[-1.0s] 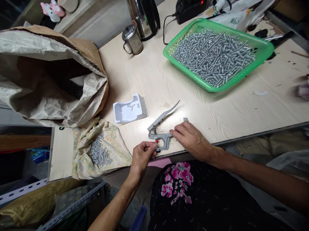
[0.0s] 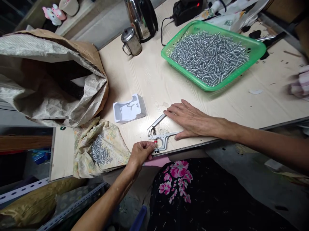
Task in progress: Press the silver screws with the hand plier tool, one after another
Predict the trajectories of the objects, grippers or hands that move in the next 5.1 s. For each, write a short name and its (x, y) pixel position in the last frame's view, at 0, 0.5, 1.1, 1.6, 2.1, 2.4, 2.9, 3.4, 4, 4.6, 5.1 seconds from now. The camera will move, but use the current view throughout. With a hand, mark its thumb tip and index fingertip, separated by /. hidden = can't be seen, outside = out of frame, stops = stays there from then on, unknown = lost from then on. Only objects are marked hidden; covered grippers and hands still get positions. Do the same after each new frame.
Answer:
silver hand press plier: (163, 132) (162, 133) (168, 129) (162, 129) (155, 135) (155, 135) (156, 136) (155, 136) stops
small silver screw: (156, 145) (156, 143) hidden hidden (150, 145) (125, 132) hidden hidden hidden hidden hidden
small silver screw: hidden hidden hidden hidden hidden hidden hidden (106, 147) (149, 145) stops
left hand: (160, 144)/(155, 148) (158, 142)/(156, 143) (169, 132)/(168, 124) (162, 133)/(158, 121) (151, 146)/(147, 153) (124, 134)/(124, 135) (103, 151)/(106, 150) (106, 147)/(110, 146) (149, 145)/(149, 147) (152, 144)/(148, 150) (153, 146)/(149, 152)
right hand: (174, 137)/(164, 115) (172, 134)/(170, 123) (175, 126)/(172, 126) (172, 133)/(166, 121) (172, 136)/(169, 136) (173, 135)/(169, 136) (172, 140)/(169, 136) (171, 138)/(169, 136) (169, 135)/(166, 133) (172, 134)/(168, 135) (171, 134)/(169, 137)

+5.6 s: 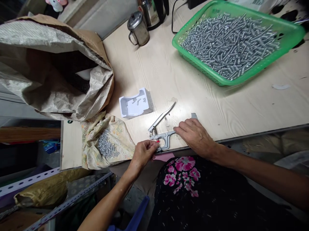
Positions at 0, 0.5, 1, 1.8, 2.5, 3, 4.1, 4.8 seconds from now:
silver hand press plier: (163, 130) (163, 131) (164, 130) (161, 128) (165, 130) (165, 130) (169, 131) (173, 129)
left hand: (162, 143)/(158, 148) (161, 143)/(158, 150) (157, 144)/(157, 147) (184, 146)/(186, 146) (158, 143)/(157, 148) (159, 144)/(157, 148) (171, 139)/(167, 127) (177, 131)/(174, 125)
right hand: (180, 131)/(177, 134) (180, 131)/(177, 134) (177, 122)/(171, 121) (170, 105)/(169, 109) (181, 133)/(177, 133) (181, 134)/(176, 132) (179, 131)/(177, 125) (179, 127)/(179, 127)

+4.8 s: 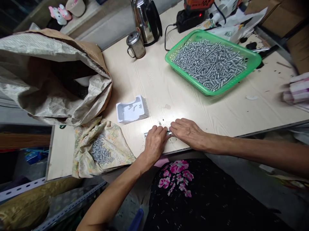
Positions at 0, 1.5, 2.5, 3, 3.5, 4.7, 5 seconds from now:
silver hand press plier: (167, 133) (157, 137) (156, 136) (157, 135) stops
small silver screw: hidden hidden (126, 144) (149, 143) (150, 145) (151, 149) (152, 149)
left hand: (170, 135)/(168, 129) (105, 150)/(106, 152) (126, 144)/(127, 145) (148, 144)/(148, 147) (150, 145)/(148, 149) (152, 149)/(151, 154) (152, 150)/(151, 154)
right hand: (172, 131)/(172, 131) (171, 141)/(171, 139) (172, 138)/(171, 139) (174, 137)/(173, 140) (175, 137)/(173, 140) (167, 117)/(166, 121) (167, 116)/(167, 121)

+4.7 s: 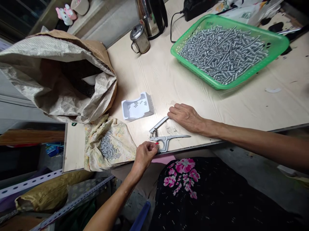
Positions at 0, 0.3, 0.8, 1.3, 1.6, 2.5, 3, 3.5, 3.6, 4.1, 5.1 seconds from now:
small silver screw: (157, 146) (158, 146) (158, 146) (157, 146) hidden hidden hidden (146, 141) (139, 129) hidden hidden
left hand: (158, 146)/(156, 151) (157, 147)/(156, 151) (158, 146)/(157, 149) (157, 146)/(156, 150) (170, 140)/(167, 127) (175, 138)/(172, 124) (167, 144)/(164, 140) (144, 138)/(143, 141) (136, 130)/(135, 131) (114, 137)/(115, 138) (158, 138)/(158, 142)
right hand: (172, 113)/(172, 118) (173, 113)/(173, 118) (175, 136)/(169, 116) (177, 138)/(170, 119) (175, 137)/(172, 127) (175, 125)/(171, 116) (171, 122)/(171, 119) (177, 130)/(179, 132) (178, 129)/(180, 131) (179, 132)/(180, 131) (179, 128)/(180, 132)

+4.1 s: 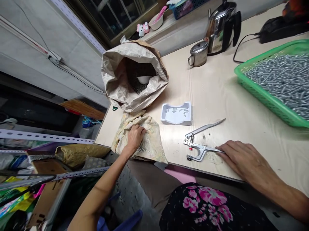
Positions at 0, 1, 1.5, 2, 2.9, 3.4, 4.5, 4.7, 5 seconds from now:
silver hand press plier: (199, 144) (202, 141) (203, 142) (202, 144) (210, 144) (207, 141) (197, 145) stops
left hand: (145, 130)/(145, 131) (191, 149)/(189, 153) (192, 152)/(188, 155) (193, 154)/(186, 158) (216, 147)/(214, 140) (207, 146)/(205, 132) (139, 134)/(140, 136) stops
right hand: (219, 153)/(220, 153) (223, 149)/(222, 153) (218, 154)/(217, 143) (216, 152)/(211, 127) (213, 145)/(217, 143) (217, 150)/(216, 130) (216, 153)/(217, 154) stops

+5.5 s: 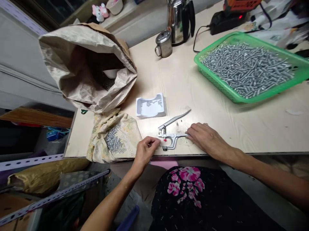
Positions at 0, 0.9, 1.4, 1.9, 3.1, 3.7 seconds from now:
silver hand press plier: (172, 133) (173, 131) (173, 132) (175, 134) (182, 135) (180, 129)
small silver screw: (160, 141) (164, 141) (165, 143) (165, 145) hidden hidden
left hand: (160, 140)/(160, 144) (165, 140)/(162, 145) (166, 142)/(163, 148) (166, 145)/(163, 150) (182, 142)/(185, 124) (183, 130)/(179, 127)
right hand: (188, 134)/(191, 138) (191, 134)/(191, 138) (191, 134)/(190, 139) (183, 126)/(178, 120) (187, 142)/(183, 123) (183, 127)/(186, 128)

